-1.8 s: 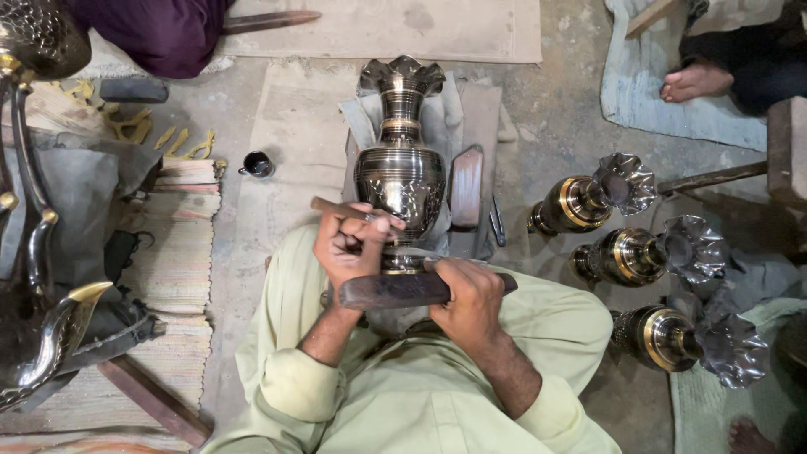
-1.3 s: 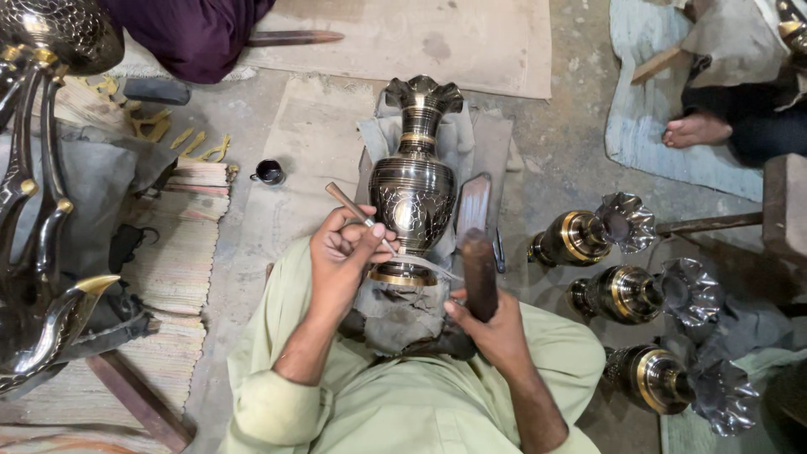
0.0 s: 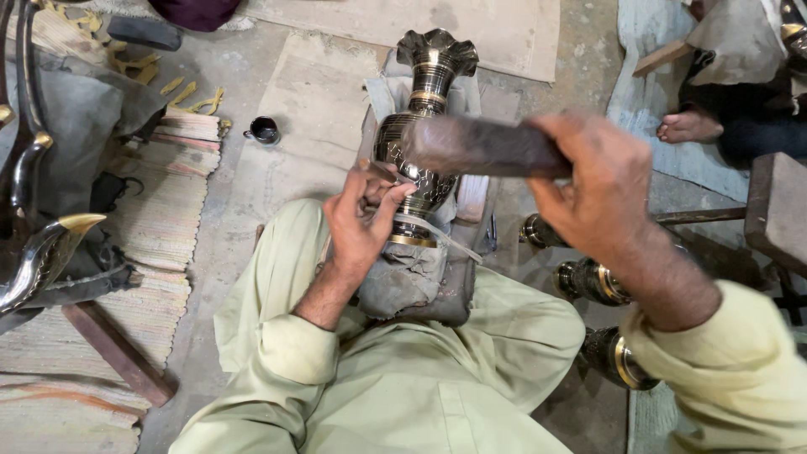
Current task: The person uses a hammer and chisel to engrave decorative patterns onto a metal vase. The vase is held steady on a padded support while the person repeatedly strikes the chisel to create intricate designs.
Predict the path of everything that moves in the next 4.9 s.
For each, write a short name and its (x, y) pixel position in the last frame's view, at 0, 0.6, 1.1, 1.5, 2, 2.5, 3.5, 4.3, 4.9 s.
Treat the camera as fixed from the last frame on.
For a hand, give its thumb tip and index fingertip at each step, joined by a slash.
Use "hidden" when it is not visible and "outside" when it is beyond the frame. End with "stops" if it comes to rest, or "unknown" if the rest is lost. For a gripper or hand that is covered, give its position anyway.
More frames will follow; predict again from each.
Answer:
dark wooden striking stick: (523, 151) (582, 120) (581, 114) (601, 117) (602, 143) (606, 205) (560, 162) (570, 145) (611, 122)
small brown-handled chisel: (383, 174) (383, 188) (393, 180) (402, 173) (429, 164) (463, 186) hidden hidden (412, 179)
left hand: (403, 184)/(385, 176) (405, 189)/(384, 193) (410, 189)/(393, 176) (415, 186)/(405, 174) (427, 188)/(429, 165) (434, 193)/(459, 179) (408, 202)/(402, 188) (411, 199)/(404, 186) (412, 189)/(411, 177)
right hand: (515, 155)/(517, 121) (517, 117)/(490, 102) (511, 115)/(483, 101) (568, 122)/(550, 103) (595, 167)/(584, 128) (596, 223)/(616, 191) (547, 145)/(543, 124) (534, 137)/(514, 125) (599, 132)/(610, 91)

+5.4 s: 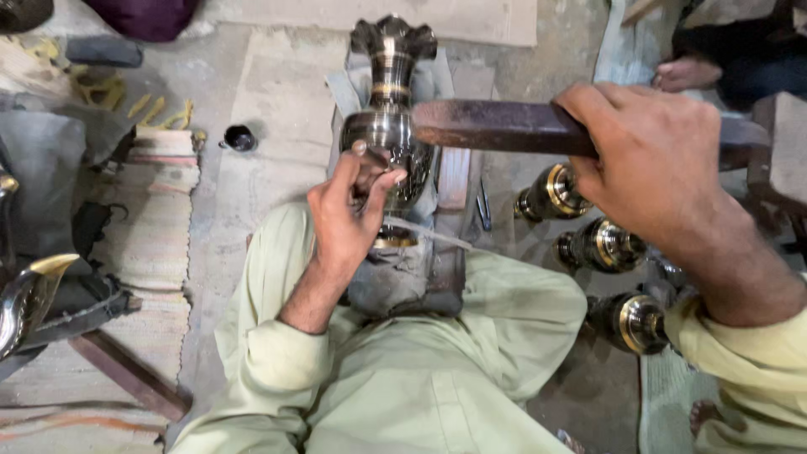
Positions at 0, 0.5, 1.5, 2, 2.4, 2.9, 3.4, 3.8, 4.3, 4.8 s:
dark wooden striking stick: (586, 132) (585, 123) (605, 147) (600, 159) (591, 187) (549, 232) (567, 225) (571, 216) (459, 260) (423, 301)
small brown-handled chisel: (373, 164) (406, 190) (436, 165) (465, 166) (477, 180) (482, 188) (481, 191) (482, 183) (372, 182) (356, 217)
black and gold fluted metal vase: (390, 135) (390, 135) (390, 135) (390, 135) (390, 135) (390, 135) (390, 135) (390, 135) (407, 152) (411, 168)
left hand: (395, 173)/(377, 165) (414, 187)/(401, 194) (433, 179)/(430, 161) (450, 185)/(456, 160) (449, 188)/(467, 174) (450, 208)/(474, 184) (454, 204)/(476, 183) (453, 198)/(472, 178) (403, 195)/(390, 180) (382, 228)/(371, 213)
right hand: (578, 153)/(569, 116) (559, 134)/(541, 115) (592, 162)/(588, 121) (580, 187)/(599, 163) (556, 211)/(578, 189) (544, 252)/(559, 232) (554, 238)/(574, 218) (556, 230)/(576, 209) (439, 277)/(461, 248) (430, 296)/(429, 273)

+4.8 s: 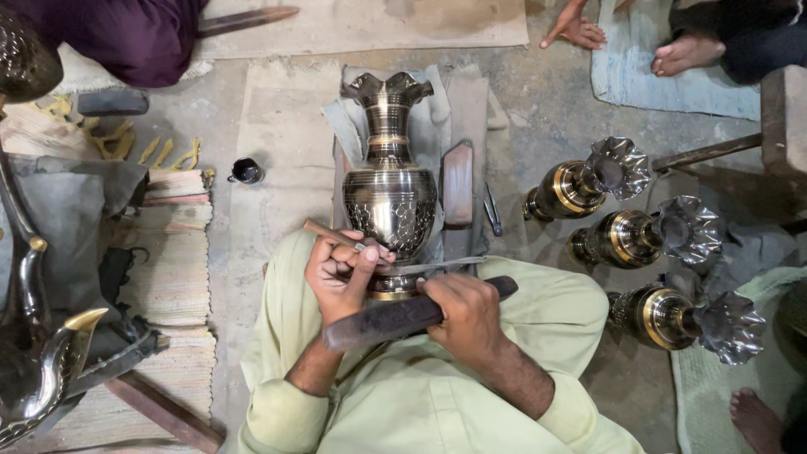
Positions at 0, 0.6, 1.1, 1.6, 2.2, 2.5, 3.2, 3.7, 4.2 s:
dark wooden striking stick: (422, 313) (498, 203) (511, 129) (549, 133) (580, 165) (628, 135) (549, 175) (526, 93) (537, 123)
small brown-handled chisel: (345, 240) (357, 197) (369, 198) (406, 188) (432, 196) (434, 192) (416, 190) (361, 189) (405, 177)
left hand: (371, 247)/(360, 234) (384, 210)/(362, 200) (394, 207)/(370, 194) (395, 208)/(402, 176) (405, 209)/(428, 186) (402, 209)/(428, 186) (400, 210)/(407, 188) (390, 198)/(364, 196) (405, 195)/(397, 166)
right hand: (430, 307)/(424, 285) (481, 240)/(485, 204) (498, 151)/(465, 111) (545, 151)/(536, 113) (559, 184)/(585, 159) (567, 183)/(592, 170) (559, 197)/(553, 156) (501, 110)/(525, 70) (533, 136)/(523, 107)

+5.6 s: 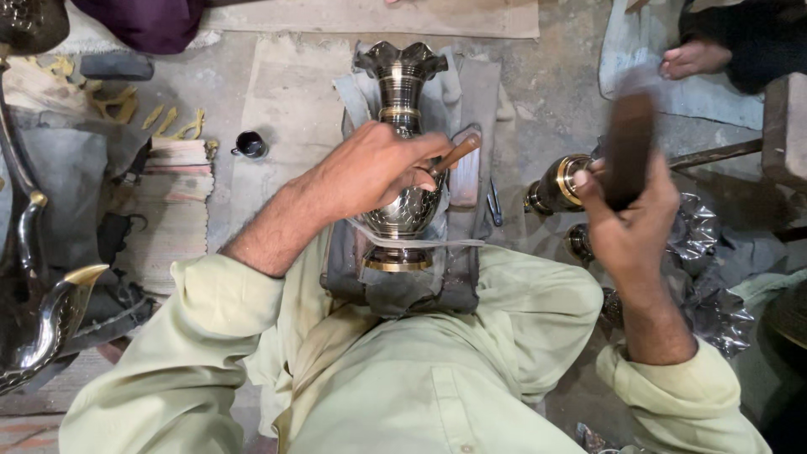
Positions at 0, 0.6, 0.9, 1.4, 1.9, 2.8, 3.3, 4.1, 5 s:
dark wooden striking stick: (628, 154) (570, 144) (580, 141) (543, 77) (569, 77) (569, 149) (576, 139) (551, 59) (534, 58)
small brown-handled chisel: (449, 160) (425, 165) (375, 143) (375, 151) (391, 148) (414, 130) (427, 158) (399, 142) (394, 140)
left hand: (432, 183)/(449, 153) (414, 184)/(423, 155) (398, 167)/(383, 138) (397, 169)/(375, 144) (399, 166)/(389, 138) (420, 161)/(422, 129) (409, 174)/(425, 145) (399, 168)/(391, 138) (387, 166)/(391, 133)
right hand: (580, 179)/(610, 161) (569, 165)/(571, 126) (561, 163)/(552, 119) (529, 99)/(501, 64) (559, 105)/(533, 59) (563, 179)/(578, 153) (571, 153)/(580, 121) (535, 83)/(538, 54) (527, 88)/(525, 39)

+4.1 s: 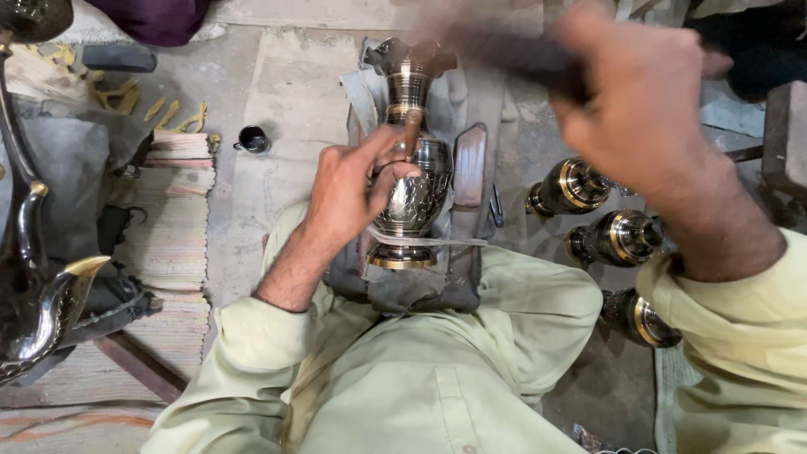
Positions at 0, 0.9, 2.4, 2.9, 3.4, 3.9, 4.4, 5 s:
dark wooden striking stick: (567, 61) (552, 59) (501, 301) (500, 305) (501, 294) (513, 274) (519, 232) (568, 154)
small brown-handled chisel: (410, 139) (405, 137) hidden (488, 257) (455, 267) (447, 217) (442, 140) (445, 143)
left hand: (408, 165)/(403, 135) (397, 162)/(403, 130) (459, 293)/(489, 269) (453, 293)/(476, 250) (444, 278)/(460, 255) (451, 244)/(454, 221) (432, 171)/(436, 138) (420, 161)/(434, 142)
right hand: (550, 84)/(556, 55) (543, 88)/(544, 39) (482, 284)/(482, 289) (479, 283)/(482, 286) (486, 280)/(486, 280) (502, 266)/(488, 255) (500, 259)/(500, 229) (571, 176)/(580, 127)

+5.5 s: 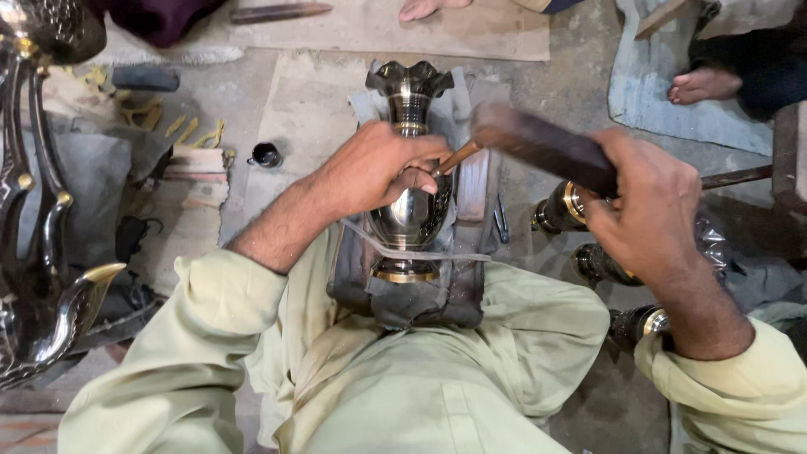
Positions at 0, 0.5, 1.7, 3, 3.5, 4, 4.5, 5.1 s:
dark wooden striking stick: (580, 161) (591, 162) (578, 163) (586, 127) (567, 133) (581, 131) (576, 203) (575, 211)
small brown-handled chisel: (451, 161) (425, 153) (442, 184) (406, 181) (415, 170) (429, 168) (461, 188) (447, 182)
left hand: (425, 174)/(436, 161) (418, 180)/(421, 158) (423, 198)/(434, 174) (414, 195)/(400, 170) (412, 193)/(409, 159) (418, 197)/(418, 174) (428, 204)/(453, 184) (429, 202)/(441, 178)
right hand: (581, 184)/(595, 144) (576, 191)/(598, 154) (579, 183)/(567, 132) (570, 147)/(543, 104) (573, 158)/(564, 114) (580, 172)/(580, 125) (584, 223)/(591, 189) (572, 230)/(584, 201)

